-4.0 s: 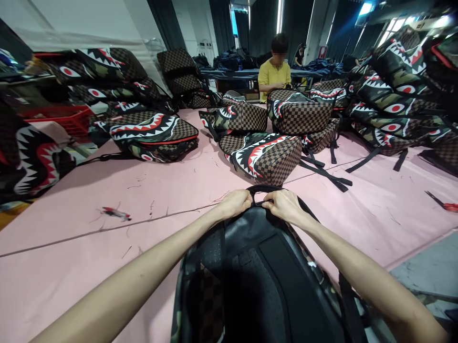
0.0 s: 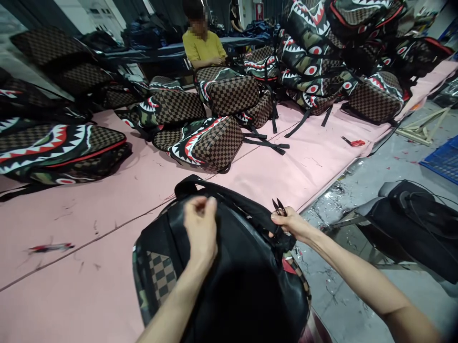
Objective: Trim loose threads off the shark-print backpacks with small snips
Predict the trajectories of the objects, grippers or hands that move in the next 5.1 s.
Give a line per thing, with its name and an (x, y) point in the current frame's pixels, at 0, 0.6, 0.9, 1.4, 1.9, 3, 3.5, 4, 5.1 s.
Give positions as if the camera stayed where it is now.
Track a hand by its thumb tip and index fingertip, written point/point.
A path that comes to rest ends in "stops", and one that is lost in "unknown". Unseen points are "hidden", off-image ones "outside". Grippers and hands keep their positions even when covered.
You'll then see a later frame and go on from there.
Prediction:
shark-print backpack with black back panel: (229, 281) (226, 285) (228, 278) (193, 281) (203, 269) (203, 277) (189, 291) (188, 295) (193, 295)
small black thread snips: (280, 209) (273, 213) (281, 227) (173, 213) (135, 196) (138, 232) (136, 242) (120, 244) (126, 244)
left hand: (217, 195)/(214, 196) (249, 219)/(247, 226) (177, 286)/(169, 256) (107, 228)/(110, 211) (101, 229)/(112, 214) (115, 223)/(117, 232) (110, 230)/(118, 236) (114, 236)/(127, 237) (116, 235)/(131, 236)
right hand: (270, 216)/(277, 224) (262, 223)/(266, 232) (268, 231)/(270, 235) (160, 217)/(156, 210) (125, 206)/(136, 210) (135, 230)/(134, 228) (132, 243)/(129, 243) (124, 244)/(131, 241) (130, 242)/(139, 241)

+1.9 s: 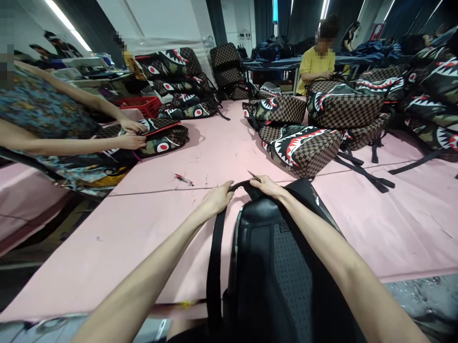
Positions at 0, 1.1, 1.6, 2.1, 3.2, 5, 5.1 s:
shark-print backpack with black back panel: (290, 281) (293, 292) (289, 302) (291, 307) (292, 310) (290, 305) (291, 300)
small black thread snips: (255, 177) (252, 209) (256, 220) (254, 218) (254, 219) (256, 216) (257, 213)
left hand: (231, 192)/(235, 183) (239, 193)/(239, 201) (238, 198)/(242, 205) (237, 203)/(245, 210) (239, 203)/(246, 209) unknown
right hand: (249, 183)/(250, 188) (252, 207)/(249, 205) (255, 219)/(251, 218) (259, 221)/(258, 219) (259, 220)/(260, 221) (260, 217)/(260, 215) (261, 216)/(260, 214)

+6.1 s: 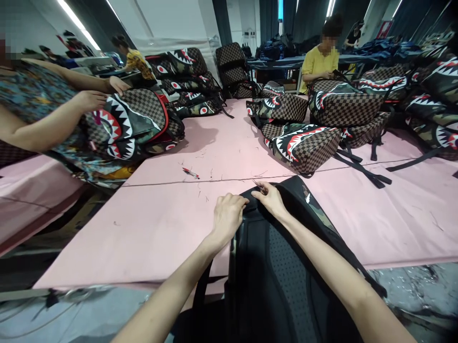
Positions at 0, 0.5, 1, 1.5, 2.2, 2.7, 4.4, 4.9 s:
shark-print backpack with black back panel: (292, 281) (293, 283) (292, 284) (292, 283) (285, 276) (277, 265) stops
small black thread snips: (268, 191) (269, 194) (261, 208) (262, 208) (249, 184) (242, 176) hidden (250, 182)
left hand: (246, 204)/(249, 203) (248, 207)/(250, 210) (245, 205)/(247, 211) (247, 204)/(246, 211) (227, 193)/(232, 192) (230, 189)/(233, 179) (238, 196)/(238, 200) (238, 188)/(237, 190)

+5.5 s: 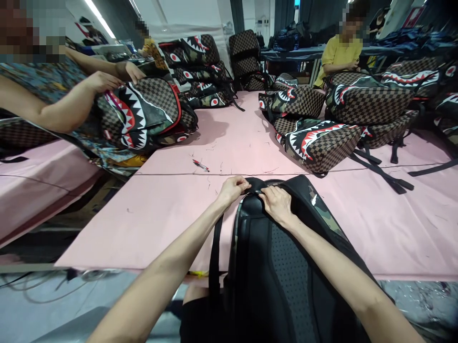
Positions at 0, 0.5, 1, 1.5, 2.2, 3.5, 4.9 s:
shark-print backpack with black back panel: (292, 272) (291, 270) (292, 268) (294, 270) (301, 302) (296, 296) (295, 295)
small black thread snips: (260, 192) (267, 181) (263, 179) (264, 181) (273, 231) (267, 217) (266, 216)
left hand: (252, 185)/(247, 187) (252, 191)/(251, 189) (247, 192)/(251, 193) (238, 193)/(238, 197) (273, 261)/(267, 277) (250, 220)/(249, 222) (261, 231)/(258, 226)
right hand: (260, 194)/(261, 193) (261, 185)/(263, 177) (258, 183)/(259, 182) (259, 183)/(259, 181) (275, 237)/(270, 230) (263, 220)/(262, 216) (269, 219)/(266, 215)

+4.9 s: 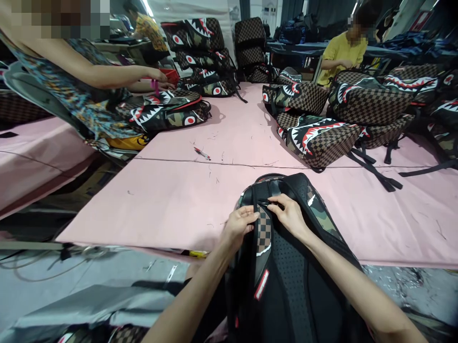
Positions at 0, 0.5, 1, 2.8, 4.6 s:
shark-print backpack with black back panel: (291, 270) (290, 268) (290, 266) (293, 295) (291, 291)
small black thread snips: (268, 202) (263, 206) (262, 205) (287, 299) (351, 214)
left hand: (263, 214)/(260, 211) (260, 216)/(258, 211) (259, 217)/(257, 205) outside/(268, 321) unknown
right hand: (270, 204)/(267, 201) (266, 208)/(263, 206) (266, 206)/(263, 205) (275, 302)/(280, 314) (341, 219)/(335, 207)

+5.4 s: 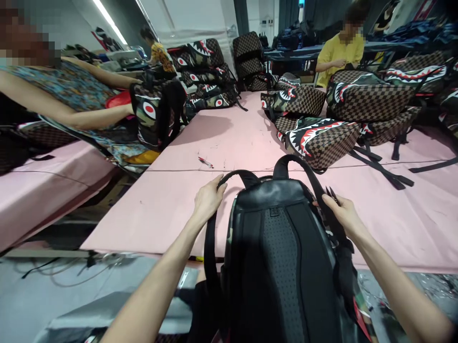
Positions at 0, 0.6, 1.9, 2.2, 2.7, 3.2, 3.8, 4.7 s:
shark-print backpack with black back panel: (283, 274) (281, 288) (282, 286) (274, 283) (263, 284) (264, 285) (263, 286) (270, 280)
small black thread snips: (333, 196) (270, 223) (271, 212) (258, 214) (237, 213) (244, 206) (241, 214) (245, 206)
left hand: (226, 184)/(223, 175) (227, 216)/(231, 213) (232, 208)/(232, 207) (227, 208)/(232, 201) (225, 208)/(231, 204) (225, 208)/(231, 204) (226, 209)/(233, 204) (224, 199)/(222, 205)
right hand: (322, 195)/(316, 200) (262, 224)/(262, 213) (262, 213)/(258, 213) (253, 219)/(254, 207) (239, 215)/(240, 212) (242, 211)/(241, 208) (241, 216)/(241, 214) (246, 210)/(244, 208)

